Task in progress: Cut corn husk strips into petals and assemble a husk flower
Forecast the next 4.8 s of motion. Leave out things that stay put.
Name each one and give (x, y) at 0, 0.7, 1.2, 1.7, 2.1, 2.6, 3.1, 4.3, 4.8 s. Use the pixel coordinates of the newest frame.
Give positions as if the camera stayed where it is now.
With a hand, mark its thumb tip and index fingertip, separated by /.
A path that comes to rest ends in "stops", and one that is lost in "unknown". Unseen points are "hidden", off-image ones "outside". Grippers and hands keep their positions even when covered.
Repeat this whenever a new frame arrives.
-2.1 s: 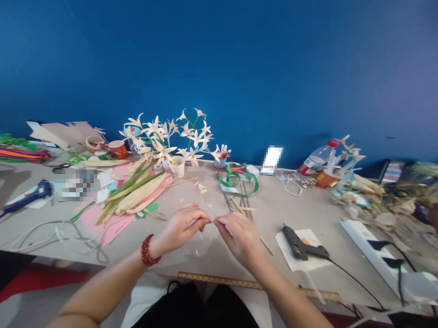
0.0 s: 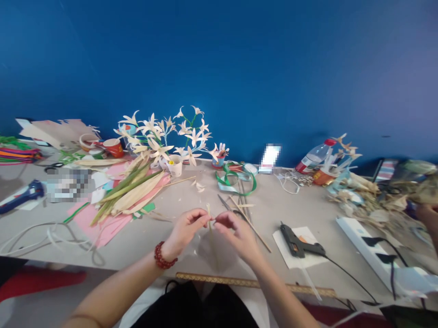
left hand: (210, 216)/(210, 223) (204, 226)/(204, 231) (204, 228)/(208, 230) (205, 228)/(209, 231) (204, 226)/(209, 227) (203, 230)/(211, 231) (203, 227)/(208, 227) (207, 226)/(205, 230) (208, 225)/(205, 232)
right hand: (217, 225)/(217, 223) (213, 229)/(213, 233) (217, 223)/(219, 235) (217, 224)/(217, 236) (218, 222)/(219, 240) (215, 222)/(217, 239) (210, 226)/(208, 247) (212, 231)/(211, 232) (210, 233)/(211, 228)

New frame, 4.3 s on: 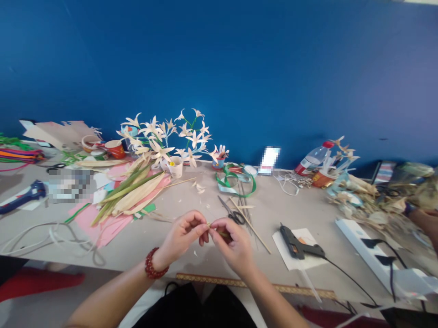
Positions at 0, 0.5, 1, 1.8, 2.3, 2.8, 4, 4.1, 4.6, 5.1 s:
thin green corn husk strip: (210, 229) (210, 228) (211, 228) (211, 227) (211, 229) (214, 230) (215, 230) (215, 230) (207, 226) (196, 210)
left hand: (207, 225)/(205, 229) (208, 225)/(205, 231) (208, 224)/(206, 231) (209, 224)/(207, 230) (205, 224)/(207, 231) (209, 234)/(209, 231) (208, 232)/(217, 232) (208, 229)/(215, 230) (202, 222)/(202, 223) (203, 212)/(209, 210)
right hand: (212, 230)/(211, 231) (210, 232)/(211, 228) (211, 230)/(212, 229) (212, 232)/(212, 227) (215, 231)/(214, 233) (217, 228)/(219, 231) (218, 229)/(220, 236) (219, 229)/(220, 236) (216, 235)/(217, 241) (231, 223)/(232, 220)

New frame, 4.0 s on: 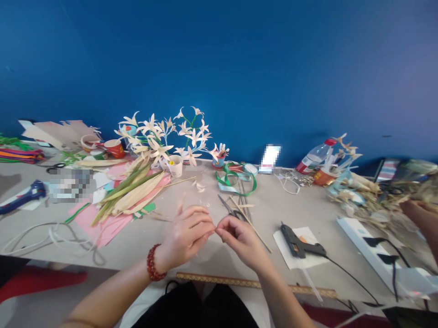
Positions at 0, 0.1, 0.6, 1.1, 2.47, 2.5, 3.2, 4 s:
thin green corn husk strip: (215, 230) (214, 229) (207, 226) (196, 210) (195, 208) (195, 208) (181, 238) (177, 230)
black-handled scissors: (231, 210) (231, 210) (231, 210) (231, 212) (237, 209) (235, 209) (194, 226) (225, 215)
left hand: (207, 232)/(216, 232) (207, 229)/(215, 230) (202, 222)/(202, 222) (202, 212)/(209, 209) (199, 208)/(200, 208) (199, 208)/(200, 207) (189, 207)/(188, 213) (189, 207)/(187, 208)
right hand: (218, 229)/(219, 235) (219, 229)/(220, 236) (216, 235)/(217, 241) (231, 223)/(232, 220) (235, 209)/(237, 211) (232, 211)/(234, 212) (193, 230)/(200, 233) (229, 222)/(231, 220)

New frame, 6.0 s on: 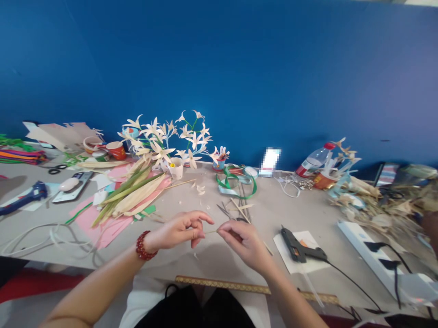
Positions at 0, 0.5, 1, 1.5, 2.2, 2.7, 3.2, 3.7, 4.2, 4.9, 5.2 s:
left hand: (204, 233)/(212, 227) (208, 224)/(213, 225) (209, 228)/(208, 229) (205, 223)/(209, 226) (210, 234)/(213, 233) (210, 229)/(208, 232) (208, 229)/(204, 228) (209, 228)/(210, 225) (205, 231)/(203, 232) (210, 226)/(203, 230) (207, 225)/(202, 231)
right hand: (222, 231)/(220, 238) (218, 233)/(213, 235) (215, 232)/(215, 237) (214, 228)/(217, 232) (216, 225)/(219, 230) (214, 227)/(216, 232) (212, 230)/(213, 233) (211, 232)/(214, 236) (210, 234)/(212, 239) (209, 237)/(211, 230) (211, 233)/(217, 232)

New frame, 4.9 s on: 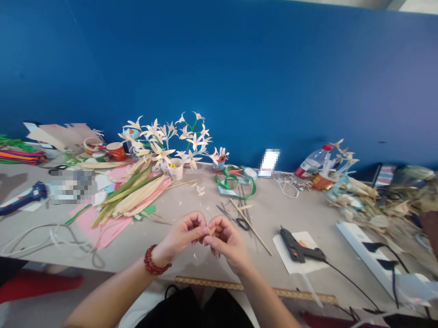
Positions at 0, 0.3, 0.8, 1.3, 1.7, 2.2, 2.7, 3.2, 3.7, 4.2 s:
thin green corn husk strip: (207, 235) (209, 232) (209, 227) (210, 227) (215, 228) (213, 226) (214, 226) (217, 225) (214, 225) (213, 228)
left hand: (209, 226)/(203, 230) (206, 225)/(202, 231) (207, 227)/(207, 235) (200, 225)/(201, 234) (210, 230)/(214, 235) (204, 225)/(205, 234) (206, 225)/(212, 225) (209, 225)/(215, 225) (206, 223)/(211, 221) (210, 225)/(211, 225)
right hand: (208, 237)/(211, 230) (211, 233)/(217, 232) (216, 228)/(213, 225) (221, 228)/(222, 230) (221, 228)/(221, 229) (225, 228)/(225, 229) (224, 227)/(224, 226) (224, 229)/(222, 225) (220, 230)/(218, 231) (217, 229)/(216, 231)

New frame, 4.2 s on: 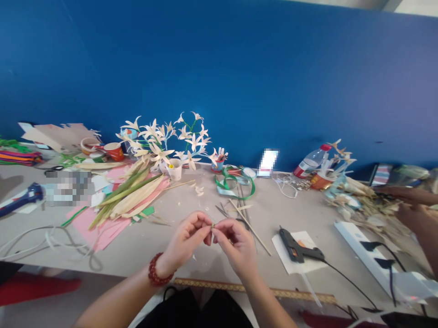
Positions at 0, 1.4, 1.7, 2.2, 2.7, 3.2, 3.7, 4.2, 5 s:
right hand: (216, 230)/(216, 232) (227, 223)/(228, 225) (221, 232)/(218, 230) (225, 235)/(219, 236) (225, 234)/(219, 234) (225, 234)/(219, 235) (224, 235)/(219, 237) (217, 234)/(215, 237) (221, 229)/(215, 227)

